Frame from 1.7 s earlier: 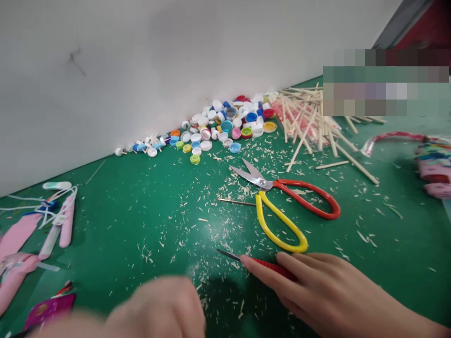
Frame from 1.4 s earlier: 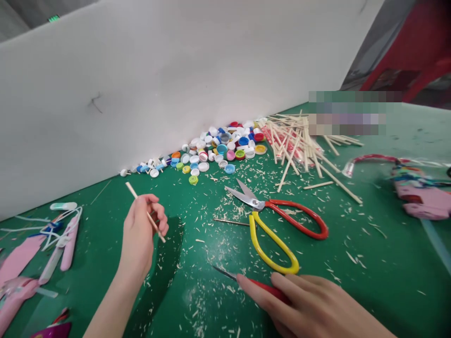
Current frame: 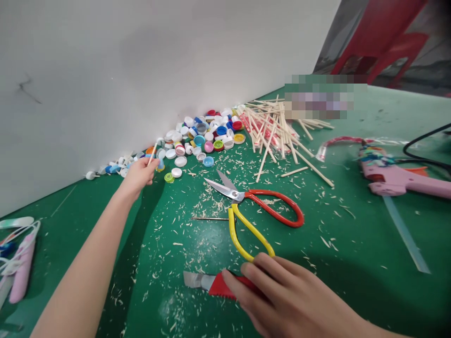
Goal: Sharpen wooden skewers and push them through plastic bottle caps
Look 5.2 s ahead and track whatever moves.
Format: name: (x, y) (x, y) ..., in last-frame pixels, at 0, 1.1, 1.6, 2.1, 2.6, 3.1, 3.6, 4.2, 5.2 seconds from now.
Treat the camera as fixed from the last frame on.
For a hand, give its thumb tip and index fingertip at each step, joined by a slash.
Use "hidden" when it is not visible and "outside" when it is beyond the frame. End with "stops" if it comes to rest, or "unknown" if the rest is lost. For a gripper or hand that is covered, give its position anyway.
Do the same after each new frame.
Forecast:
wooden skewer: hidden (160, 243) (162, 238) (171, 240) (172, 240) (175, 241) (178, 242) stops
light blue bottle cap: hidden (183, 258) (183, 258) (180, 256) (183, 254) (187, 264) (189, 259) stops
thin metal awl: (211, 219) (211, 219) (211, 219) (209, 223) (209, 233) (210, 210) (206, 234) (203, 254) hidden
right hand: (246, 301)/(226, 277) (244, 291)/(229, 266) (232, 246)/(226, 238) (222, 223)/(225, 222) (220, 227)/(221, 225) (215, 218)/(216, 221) (217, 236)/(213, 235) (210, 258)/(215, 257) unknown

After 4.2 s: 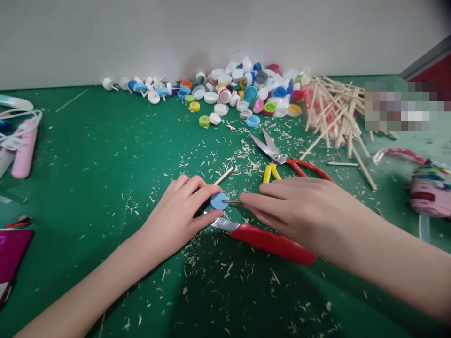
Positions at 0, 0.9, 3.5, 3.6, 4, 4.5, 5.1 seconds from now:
wooden skewer: (214, 186) (213, 185) hidden hidden hidden (220, 189) (221, 198)
light blue bottle cap: (219, 201) (219, 200) (217, 199) (217, 200) (218, 200) (216, 210) (223, 235)
thin metal awl: (240, 202) hidden hidden hidden hidden (225, 209) (237, 223)
left hand: (221, 210)/(221, 193) (220, 212)/(218, 196) (220, 211)/(212, 197) (218, 210)/(210, 197) (218, 210)/(208, 195) (222, 220)/(221, 208) (219, 219)/(225, 208)

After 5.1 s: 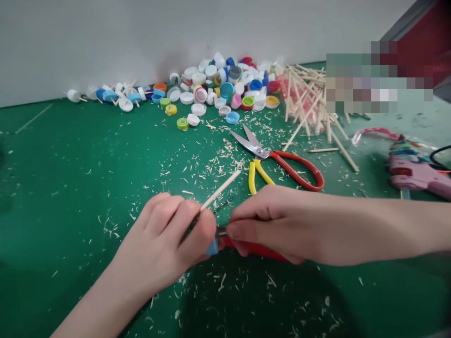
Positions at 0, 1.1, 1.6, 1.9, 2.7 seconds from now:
wooden skewer: (204, 207) (204, 209) (236, 219) (243, 185) (245, 202)
light blue bottle cap: (211, 246) (206, 241) (230, 253) (181, 212) (187, 201)
thin metal awl: (223, 232) (274, 184) (234, 201) stops
left hand: (205, 229)/(208, 217) (208, 245)/(211, 226) (232, 257)/(234, 239) (193, 215)/(195, 194) (193, 208)/(195, 182)
right hand: (227, 236)/(250, 259) (303, 190)/(286, 188) (260, 207)/(244, 202) (285, 192)/(261, 179) (281, 207)/(263, 208)

